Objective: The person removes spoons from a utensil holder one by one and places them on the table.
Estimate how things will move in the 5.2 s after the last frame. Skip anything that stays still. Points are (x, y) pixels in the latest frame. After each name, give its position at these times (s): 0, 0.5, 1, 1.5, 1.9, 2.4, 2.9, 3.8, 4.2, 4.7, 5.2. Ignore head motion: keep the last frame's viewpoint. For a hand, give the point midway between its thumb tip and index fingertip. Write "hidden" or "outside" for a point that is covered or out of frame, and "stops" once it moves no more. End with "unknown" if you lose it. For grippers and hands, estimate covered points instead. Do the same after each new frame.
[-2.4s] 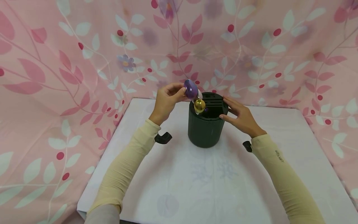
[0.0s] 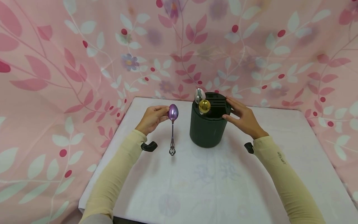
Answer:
purple spoon with ornate handle: (173, 127) (174, 133) (175, 137) (175, 139) (175, 140) (175, 140) (175, 141) stops
left hand: (169, 108) (170, 115) (171, 121) (171, 124) (170, 124) (172, 126) (169, 126) (168, 116) (180, 108) (197, 106) (201, 105)

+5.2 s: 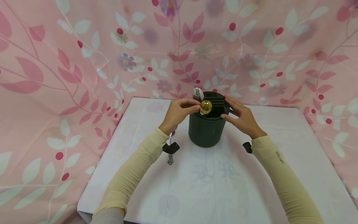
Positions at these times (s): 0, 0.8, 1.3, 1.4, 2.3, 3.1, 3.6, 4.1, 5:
gold spoon: (206, 106) (209, 107) (210, 106) (209, 106) (203, 98) (191, 95) (178, 102) (167, 114) (160, 134)
left hand: (199, 105) (204, 107) (205, 108) (205, 107) (196, 96) (182, 89) (171, 92) (159, 98) (153, 116)

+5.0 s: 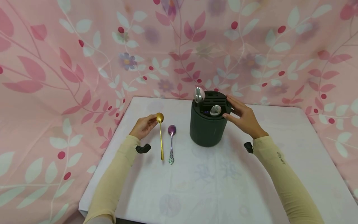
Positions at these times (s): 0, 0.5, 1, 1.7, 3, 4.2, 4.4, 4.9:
gold spoon: (161, 134) (163, 137) (163, 140) stops
left hand: (155, 115) (157, 120) (157, 123) (155, 126) (179, 100) (195, 97) (196, 96) (192, 91)

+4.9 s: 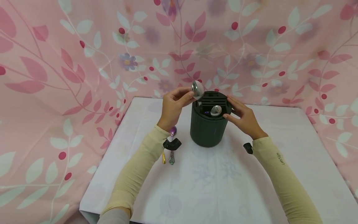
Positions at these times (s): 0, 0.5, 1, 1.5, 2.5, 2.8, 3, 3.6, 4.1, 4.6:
silver spoon with black handle: (198, 93) (188, 87) (172, 90) (162, 102) (151, 121) (150, 127) (150, 129) (150, 135) stops
left hand: (192, 91) (180, 85) (163, 81) (155, 89) (144, 106) (143, 111) (143, 114) (143, 119) (145, 121) (145, 123)

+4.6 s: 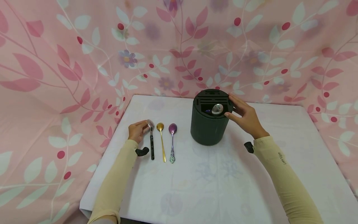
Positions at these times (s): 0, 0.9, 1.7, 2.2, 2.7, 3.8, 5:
plain silver spoon: (217, 109) (217, 109) (217, 109) (217, 109) (218, 109) (215, 104) (192, 92)
left hand: (145, 121) (141, 124) (157, 107) (195, 105) (212, 108) (209, 103) (184, 93)

